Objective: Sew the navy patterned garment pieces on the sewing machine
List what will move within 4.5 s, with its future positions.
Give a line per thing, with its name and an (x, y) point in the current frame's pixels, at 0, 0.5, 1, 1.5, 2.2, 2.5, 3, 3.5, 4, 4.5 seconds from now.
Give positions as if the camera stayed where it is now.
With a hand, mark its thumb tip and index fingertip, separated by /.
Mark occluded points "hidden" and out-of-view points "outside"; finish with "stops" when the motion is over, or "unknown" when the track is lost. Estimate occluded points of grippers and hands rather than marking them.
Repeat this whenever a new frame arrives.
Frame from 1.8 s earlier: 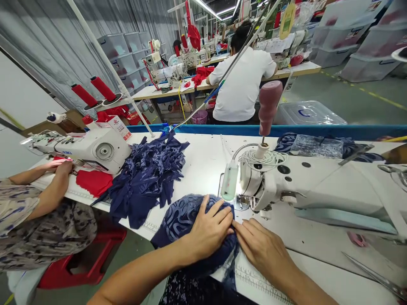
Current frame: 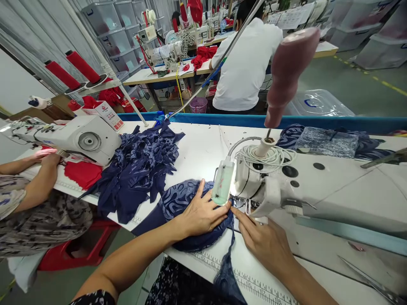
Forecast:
navy patterned bra piece: (193, 216) (197, 212) (203, 211) (205, 209) (206, 206) (205, 205) (206, 206) (206, 204) (207, 209) (208, 209)
left hand: (225, 215)/(231, 204) (212, 239)/(220, 226) (223, 212)/(224, 208) (228, 223)/(233, 217) (224, 213)/(226, 214) (223, 213)/(229, 213) (220, 211)/(229, 209) (228, 214)/(230, 212) (225, 222)/(226, 220) (224, 219)/(231, 214)
right hand: (249, 219)/(234, 213) (239, 269)/(232, 249) (253, 238)/(227, 229) (257, 244)/(231, 235) (256, 246)/(228, 230) (257, 246)/(230, 230) (257, 243)/(228, 224) (255, 246)/(230, 230) (255, 245)/(230, 228) (255, 248)/(228, 231)

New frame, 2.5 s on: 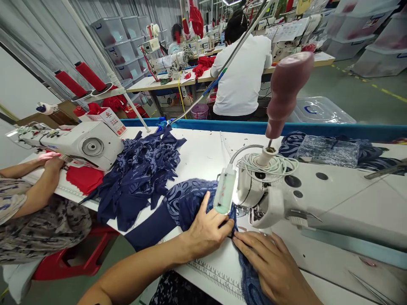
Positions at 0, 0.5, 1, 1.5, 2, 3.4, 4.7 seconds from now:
navy patterned bra piece: (207, 213) (208, 214) (208, 213) (209, 218) (210, 218) (205, 224) (198, 209)
left hand: (225, 223)/(232, 222) (222, 220)/(231, 218) (231, 223)/(233, 221) (228, 232)/(229, 230) (226, 229)/(233, 223) (227, 220)/(231, 223) (228, 218)/(230, 217)
right hand: (262, 259)/(233, 241) (261, 256)/(231, 234) (260, 259)/(233, 240) (259, 257)/(233, 239) (260, 261)/(231, 242) (246, 253)/(226, 235) (259, 258)/(232, 237)

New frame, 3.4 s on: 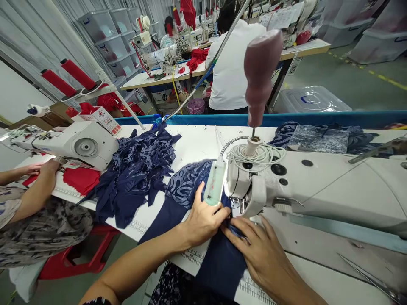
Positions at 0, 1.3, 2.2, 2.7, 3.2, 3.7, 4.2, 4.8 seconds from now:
navy patterned bra piece: (200, 216) (193, 203) (188, 193) (188, 192) (189, 187) stops
left hand: (222, 211)/(226, 214) (222, 209)/(226, 209) (220, 206)/(221, 207) (220, 215)/(228, 214) (219, 212)/(225, 213) (223, 215)/(228, 216) (226, 225)/(231, 218) (214, 219)/(227, 215)
right hand: (240, 241)/(221, 225) (253, 246)/(226, 227) (252, 241)/(227, 221) (250, 242)/(225, 226) (249, 240)/(228, 223) (249, 239)/(228, 224) (253, 228)/(234, 214) (253, 226)/(232, 212)

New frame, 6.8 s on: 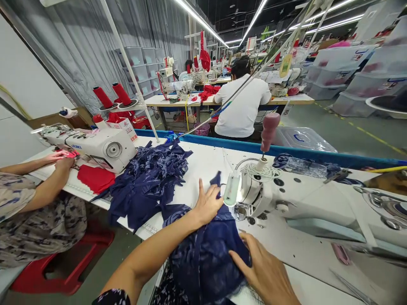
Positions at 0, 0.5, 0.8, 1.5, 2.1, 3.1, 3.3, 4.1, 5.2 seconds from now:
navy patterned bra piece: (207, 250) (208, 240) (207, 229) (207, 225) (204, 221) (193, 265) (192, 232) (203, 217) (217, 215)
left hand: (217, 199)/(227, 194) (236, 232)/(234, 204) (233, 223)/(231, 205) (230, 223)/(233, 215) (223, 216)/(228, 209) outside (199, 233)/(211, 243) (226, 252)/(225, 222) (230, 230)/(235, 221)
right hand: (233, 245)/(236, 234) (240, 251)/(230, 236) (240, 246)/(231, 232) (242, 250)/(231, 236) (244, 249)/(234, 238) (218, 233)/(214, 229) (204, 200)/(196, 186) (250, 222)/(234, 211) (237, 262)/(227, 247)

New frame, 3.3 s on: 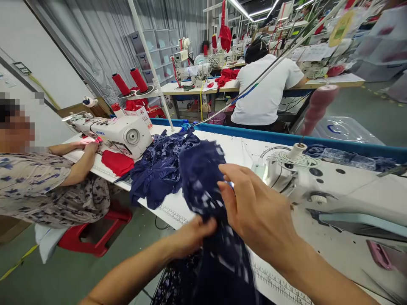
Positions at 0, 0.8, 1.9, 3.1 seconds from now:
navy patterned bra piece: (213, 216) (219, 206) (234, 205) (237, 201)
left hand: (218, 219)/(229, 229) (242, 240)/(242, 212) (247, 220)/(253, 212) (247, 214)/(254, 204)
right hand: (230, 186)/(223, 170) (270, 214)/(252, 202) (254, 250)/(244, 235) (260, 226)/(250, 217)

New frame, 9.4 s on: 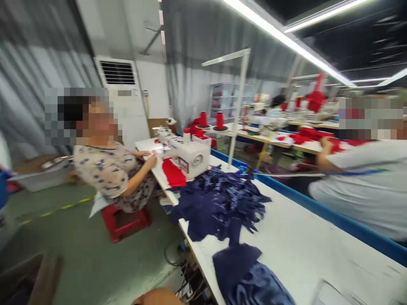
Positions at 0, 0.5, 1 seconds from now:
navy patterned bra piece: (251, 278) (251, 278) outside

